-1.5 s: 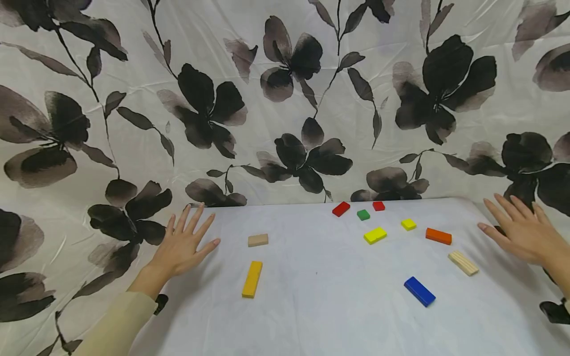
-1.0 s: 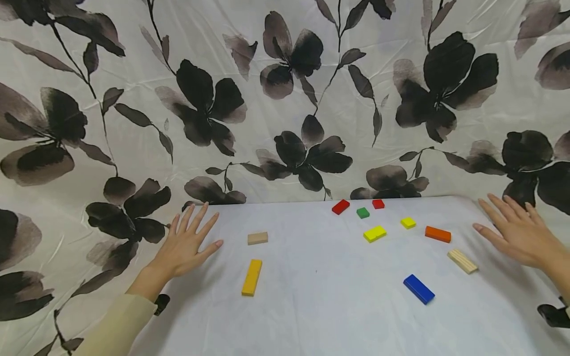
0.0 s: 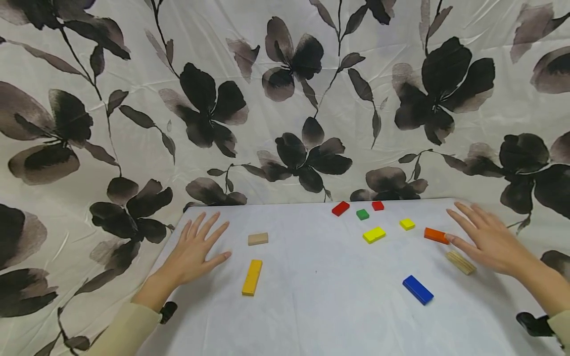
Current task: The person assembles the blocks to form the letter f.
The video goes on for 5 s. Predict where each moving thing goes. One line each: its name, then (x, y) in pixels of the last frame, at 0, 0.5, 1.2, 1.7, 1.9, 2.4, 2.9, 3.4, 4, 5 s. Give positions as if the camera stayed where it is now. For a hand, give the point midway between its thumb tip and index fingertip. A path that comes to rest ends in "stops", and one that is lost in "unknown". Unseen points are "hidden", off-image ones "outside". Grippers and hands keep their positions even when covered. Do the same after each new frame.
blue block: (418, 289) (418, 289) (418, 289) (418, 289) (418, 289) (418, 289) (418, 290) (416, 289) (412, 289) (394, 283)
left hand: (222, 237) (228, 244) (235, 249) (242, 259) (244, 264) (246, 270) (248, 273) (248, 275) (248, 276) (258, 272)
right hand: (436, 222) (426, 229) (414, 244) (405, 261) (402, 264) (401, 279) (401, 285) (402, 286) (400, 285) (383, 281)

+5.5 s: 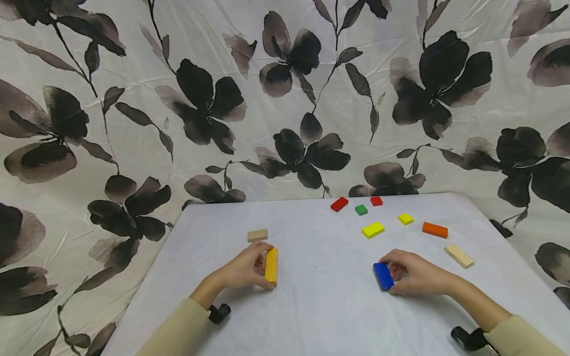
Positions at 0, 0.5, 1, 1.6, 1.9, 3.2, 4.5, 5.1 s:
long golden-yellow block: (272, 266) (280, 264) (288, 262) (299, 262) (305, 263) (324, 260) stops
blue block: (383, 276) (374, 275) (366, 275) (357, 276) (354, 277) (341, 287) (338, 291) (333, 291)
left hand: (267, 265) (275, 263) (283, 261) (293, 261) (298, 261) (318, 258) stops
right hand: (373, 274) (364, 274) (356, 273) (348, 275) (344, 277) (331, 286) (331, 289) (327, 289)

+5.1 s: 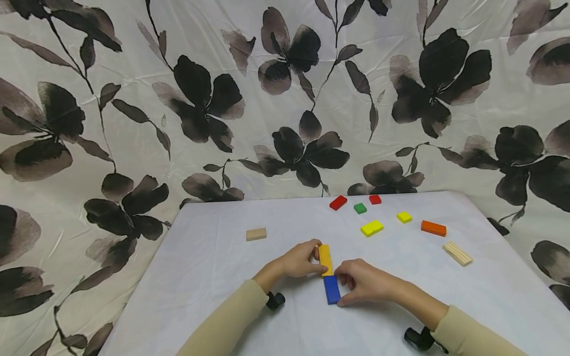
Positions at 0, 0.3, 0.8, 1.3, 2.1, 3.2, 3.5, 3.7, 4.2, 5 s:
left hand: (317, 256) (317, 256) (317, 257) (317, 257) (317, 258) (317, 255) (315, 255) (314, 257) (311, 261) (321, 277)
right hand: (326, 288) (325, 289) (326, 290) (326, 291) (325, 291) (326, 291) (329, 290) (333, 288) (350, 285) (383, 268)

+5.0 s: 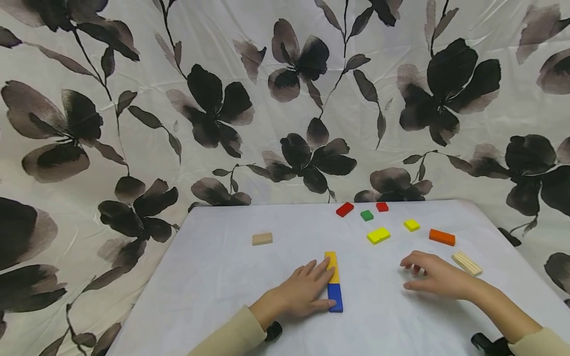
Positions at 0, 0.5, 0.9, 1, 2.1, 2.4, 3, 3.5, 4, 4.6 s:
striped pale wooden block: (467, 263) (467, 263) (467, 263) (467, 263) (462, 263) (460, 263) (461, 264) (458, 262) (435, 254) (410, 250)
right hand: (390, 276) (417, 260) (440, 247) (442, 246) (450, 260) (447, 261) (448, 261) (448, 261) (425, 255) (399, 252)

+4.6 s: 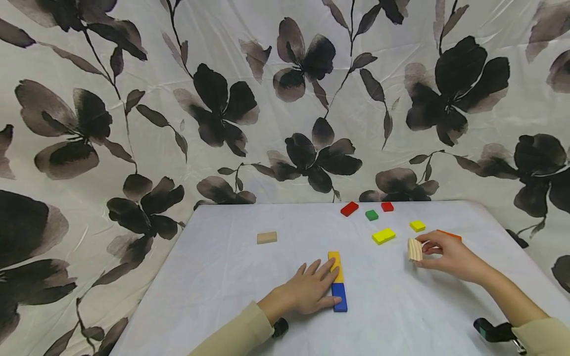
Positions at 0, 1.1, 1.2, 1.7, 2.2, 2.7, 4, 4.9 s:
striped pale wooden block: (415, 250) (375, 247) (372, 247) (360, 243) (351, 242) (343, 241) (334, 242) (332, 242)
right hand: (404, 252) (365, 248) (362, 248) (350, 244) (342, 242) (333, 241) (328, 238) (326, 239)

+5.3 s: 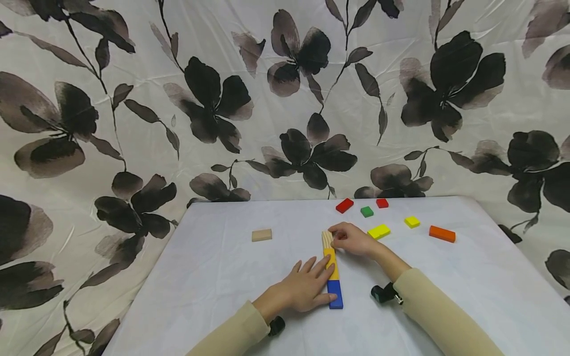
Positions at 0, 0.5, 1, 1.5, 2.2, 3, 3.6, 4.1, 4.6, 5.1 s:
right hand: (321, 235) (320, 235) (321, 235) (326, 238) (351, 243) (391, 238) (428, 233) (433, 234) stops

